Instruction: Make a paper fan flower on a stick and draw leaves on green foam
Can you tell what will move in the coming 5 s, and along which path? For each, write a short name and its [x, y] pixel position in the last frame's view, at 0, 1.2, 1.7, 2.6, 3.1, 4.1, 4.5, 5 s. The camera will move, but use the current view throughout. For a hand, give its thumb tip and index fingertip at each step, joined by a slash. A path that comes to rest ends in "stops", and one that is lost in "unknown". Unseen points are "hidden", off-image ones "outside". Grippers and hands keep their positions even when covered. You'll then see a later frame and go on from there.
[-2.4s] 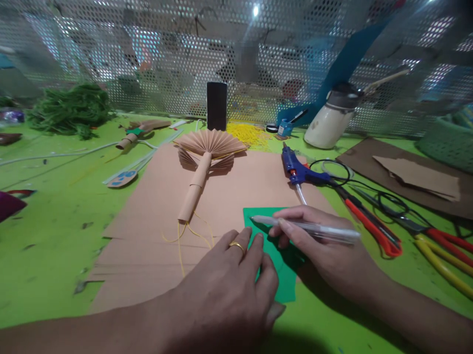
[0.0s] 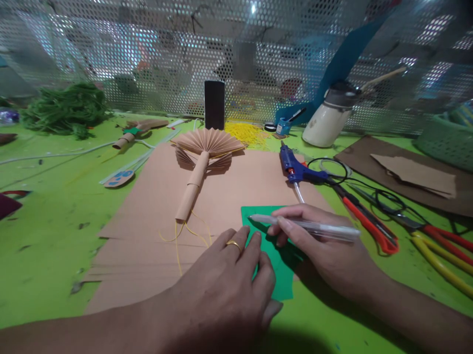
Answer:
silver-white pen: [305, 225] [308, 226] [310, 223] [318, 217] [309, 223] [307, 225] [309, 226] [310, 223]
right hand: [280, 221]/[272, 225] [282, 222]/[276, 224] [285, 217]/[279, 224] [294, 208]/[289, 218] [284, 218]/[281, 227] [283, 221]/[276, 226] [283, 220]/[280, 231] [285, 217]/[280, 227]

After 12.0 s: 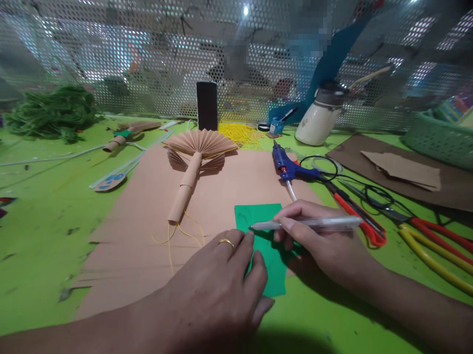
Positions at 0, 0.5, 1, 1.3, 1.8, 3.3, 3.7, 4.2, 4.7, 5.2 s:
silver-white pen: [307, 224] [303, 224] [305, 221] [306, 222] [308, 222] [306, 225] [303, 223] [309, 214] stops
left hand: [270, 295]/[257, 275] [271, 295]/[258, 272] [272, 297]/[260, 266] [272, 299]/[258, 265] [273, 299]/[259, 269] [272, 298]/[260, 267] [270, 301]/[261, 267] [272, 299]/[259, 269] [274, 303]/[267, 268] [272, 301]/[261, 267]
right hand: [279, 219]/[277, 232] [277, 221]/[275, 233] [280, 217]/[278, 230] [279, 217]/[277, 230] [283, 219]/[282, 232] [279, 220]/[278, 233] [278, 219]/[276, 230] [284, 210]/[281, 223] [280, 210]/[276, 225] [277, 211]/[277, 223]

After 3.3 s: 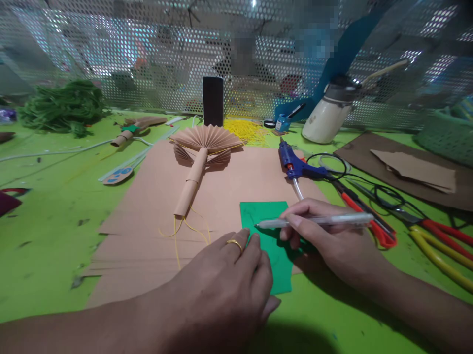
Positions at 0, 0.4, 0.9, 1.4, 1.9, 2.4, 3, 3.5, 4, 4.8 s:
silver-white pen: [314, 222] [311, 221] [317, 212] [318, 214] [316, 214] [320, 223] stops
left hand: [277, 294]/[265, 263] [275, 297]/[265, 263] [277, 295]/[264, 265] [280, 299]/[272, 264] [277, 296]/[266, 263] [275, 293]/[269, 263] [270, 287]/[265, 264] [274, 296]/[266, 270] [273, 291]/[264, 268] [275, 290]/[269, 264]
right hand: [285, 216]/[285, 230] [284, 216]/[282, 227] [291, 207]/[288, 220] [287, 207]/[282, 222] [284, 208]/[283, 220] [285, 216]/[288, 232] stops

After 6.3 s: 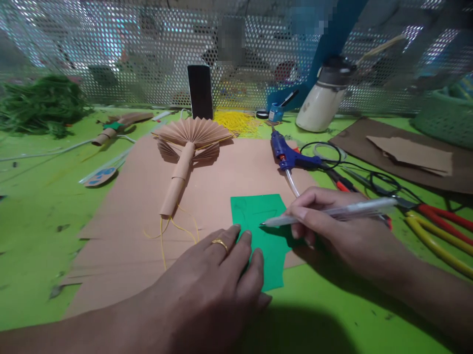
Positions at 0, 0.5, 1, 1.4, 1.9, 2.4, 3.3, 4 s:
silver-white pen: [329, 213] [323, 220] [329, 215] [329, 216] [341, 204] [333, 212] [312, 214] [325, 210]
left hand: [269, 288]/[262, 257] [267, 290]/[260, 256] [267, 289]/[260, 256] [266, 290]/[259, 256] [268, 291]/[261, 258] [266, 291]/[256, 268] [268, 297]/[267, 267] [266, 291]/[255, 272]
right hand: [287, 209]/[294, 227] [285, 217]/[293, 233] [290, 214]/[296, 229] [289, 215]/[298, 231] [296, 201]/[286, 201] [285, 218]/[292, 228] [274, 213]/[279, 227] [286, 206]/[291, 226]

